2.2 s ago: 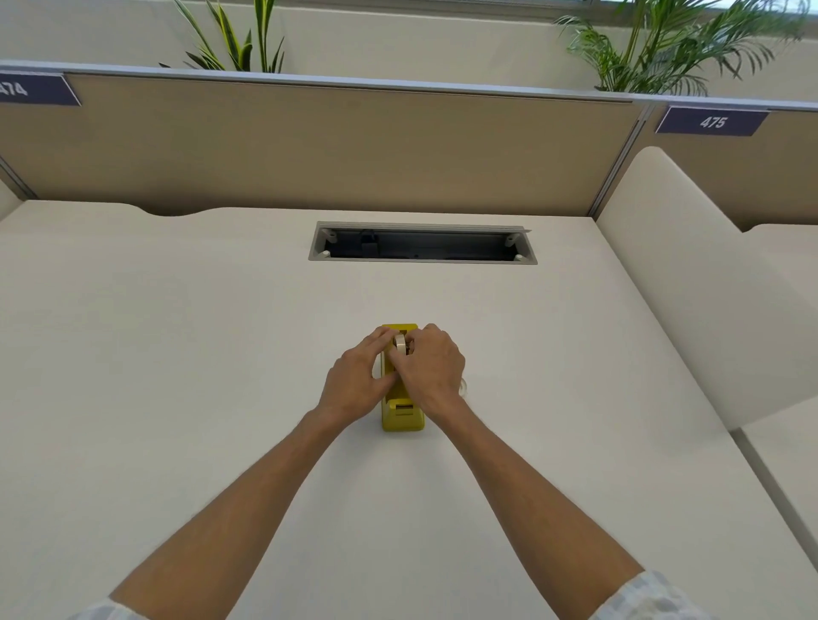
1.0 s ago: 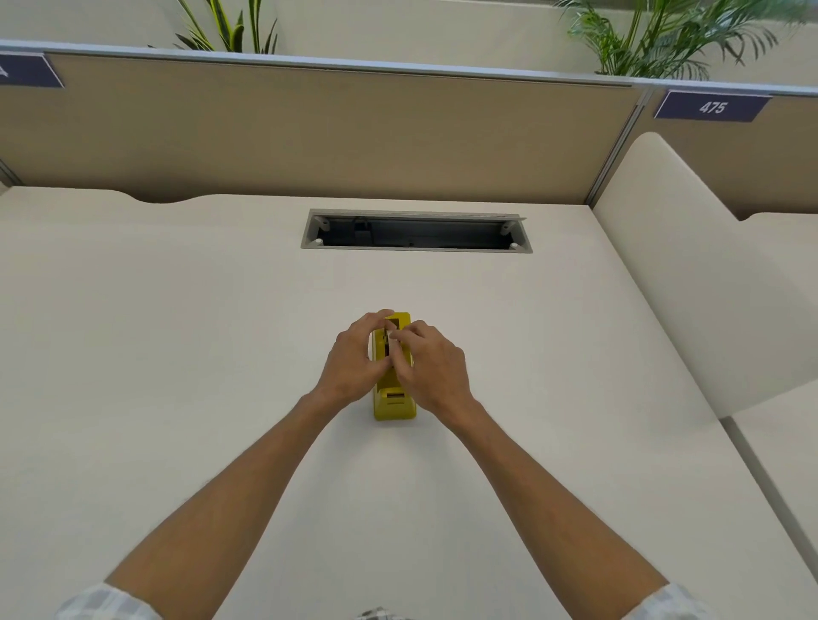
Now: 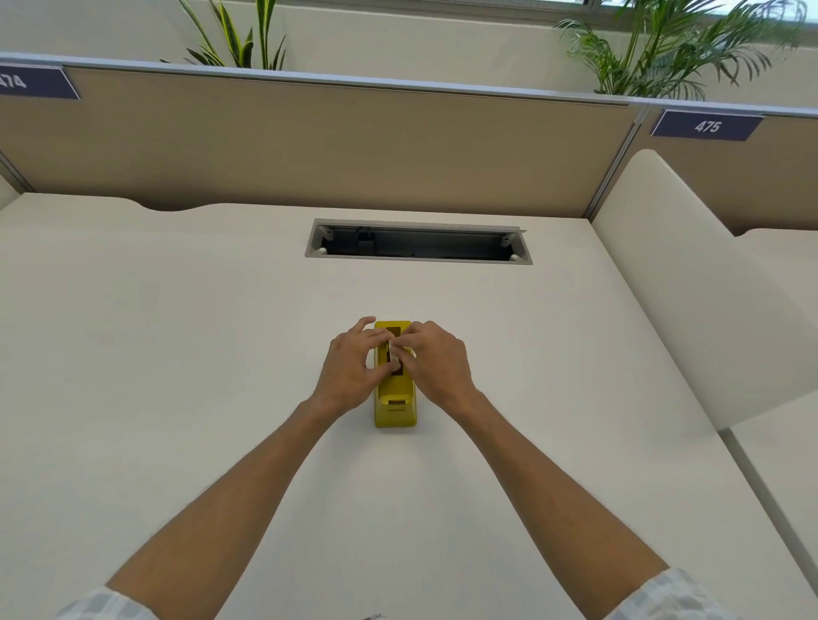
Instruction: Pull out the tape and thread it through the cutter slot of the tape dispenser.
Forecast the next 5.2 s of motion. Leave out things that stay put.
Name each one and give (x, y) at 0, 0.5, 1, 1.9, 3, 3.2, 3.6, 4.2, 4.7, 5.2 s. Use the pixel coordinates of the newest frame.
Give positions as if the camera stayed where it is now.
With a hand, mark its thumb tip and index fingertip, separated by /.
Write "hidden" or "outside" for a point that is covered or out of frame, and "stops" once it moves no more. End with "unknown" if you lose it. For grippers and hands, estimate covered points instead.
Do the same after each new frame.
left hand: (398, 361)/(395, 336) (394, 364)/(396, 332) (382, 371)/(385, 332) (384, 369)/(381, 333) (382, 376)/(376, 359) (386, 386)/(383, 380) (394, 412)/(388, 395) (397, 417)/(386, 395) stops
right hand: (397, 342)/(395, 346) (400, 350)/(398, 355) (397, 372)/(397, 372) (397, 403)/(400, 404) (399, 424)/(401, 417) (401, 421)/(403, 417) (400, 423)/(403, 416) (404, 409)/(411, 396) (401, 415)/(409, 397) (415, 392)/(399, 393)

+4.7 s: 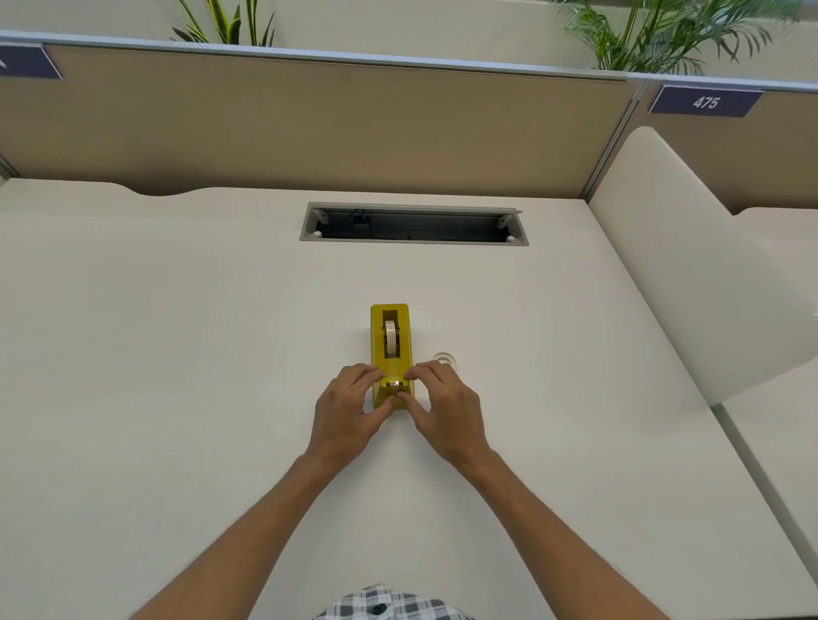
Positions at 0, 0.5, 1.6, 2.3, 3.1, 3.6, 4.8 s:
right hand: (398, 394)/(406, 376) (412, 371)/(396, 373) (410, 353)/(408, 343) (401, 342)/(394, 321) (416, 344)/(406, 333) (413, 355)/(407, 342) (393, 394)/(396, 352)

